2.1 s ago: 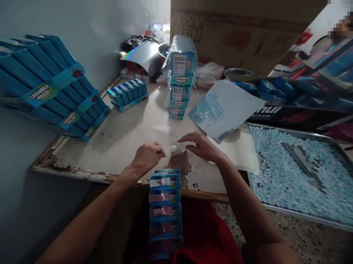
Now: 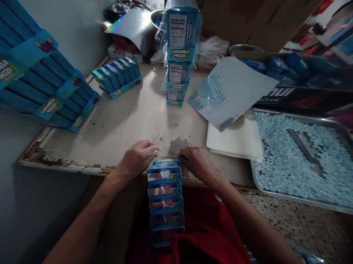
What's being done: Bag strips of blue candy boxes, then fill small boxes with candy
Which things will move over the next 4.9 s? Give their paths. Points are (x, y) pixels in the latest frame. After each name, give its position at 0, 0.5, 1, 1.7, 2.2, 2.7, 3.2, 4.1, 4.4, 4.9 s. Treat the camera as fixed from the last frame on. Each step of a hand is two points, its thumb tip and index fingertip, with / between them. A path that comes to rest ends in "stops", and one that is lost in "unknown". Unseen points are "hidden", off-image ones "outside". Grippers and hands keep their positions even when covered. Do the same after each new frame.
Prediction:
strip of blue candy boxes: (165, 198) (165, 198) (165, 198) (165, 198) (165, 198) (165, 198) (162, 204) (163, 199) (161, 198) (177, 202)
clear plastic bag: (168, 139) (168, 136) (167, 137) (164, 135) (167, 136) (157, 141) (159, 135) (160, 124) (151, 128) (174, 143)
left hand: (157, 153)/(158, 153) (156, 156)/(155, 162) (151, 153)/(153, 154) (153, 160)/(152, 161) (151, 158)/(153, 161) (145, 171)/(149, 167) (140, 178)/(145, 169) (145, 178)/(141, 170) (145, 185)/(143, 183) (162, 192)/(165, 187)
right hand: (183, 157)/(182, 161) (186, 155)/(185, 159) (188, 154)/(187, 156) (174, 159)/(176, 159) (181, 158)/(182, 164) (182, 163)/(176, 164) (182, 173)/(175, 172) (183, 173)/(181, 173) (182, 183)/(173, 175) (200, 188)/(196, 191)

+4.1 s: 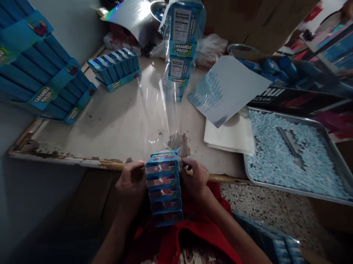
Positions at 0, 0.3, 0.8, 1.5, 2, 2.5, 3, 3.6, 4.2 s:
strip of blue candy boxes: (164, 188) (161, 188) (176, 191) (179, 193) (177, 195) (171, 192) (175, 196) (165, 196) (169, 185)
clear plastic bag: (161, 117) (153, 121) (175, 136) (186, 158) (183, 172) (175, 178) (176, 189) (163, 194) (172, 188)
left hand: (147, 170)/(142, 162) (146, 176)/(144, 174) (163, 182)/(165, 177) (168, 204)/(171, 204) (169, 218)/(171, 218) (165, 236)/(165, 226) (160, 237)/(165, 233) (157, 256)/(160, 258) (175, 242)/(171, 208)
right hand: (183, 164)/(182, 164) (182, 173)/(174, 165) (199, 177)/(195, 181) (206, 205)/(206, 214) (204, 216)/(202, 222) (202, 229)/(203, 231) (202, 240)/(198, 235) (204, 251)/(201, 248) (188, 229)/(187, 203)

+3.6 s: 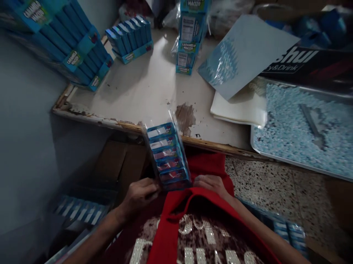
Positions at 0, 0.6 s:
strip of blue candy boxes: (168, 157) (172, 144)
clear plastic bag: (166, 149) (173, 139)
left hand: (158, 191)/(160, 193) (171, 174)/(171, 157)
right hand: (196, 190)/(194, 191) (185, 174)/(186, 154)

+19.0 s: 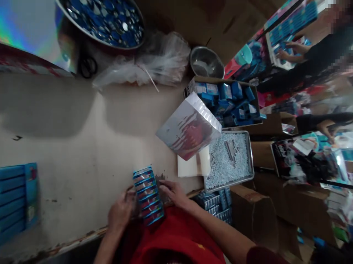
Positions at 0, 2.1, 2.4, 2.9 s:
strip of blue candy boxes: (148, 196) (152, 200) (160, 225) (168, 248)
clear plastic bag: hidden hidden (173, 194) (170, 216)
left hand: (132, 188)/(131, 186) (140, 201)/(146, 187) (157, 222)/(150, 206) (168, 250)/(155, 229)

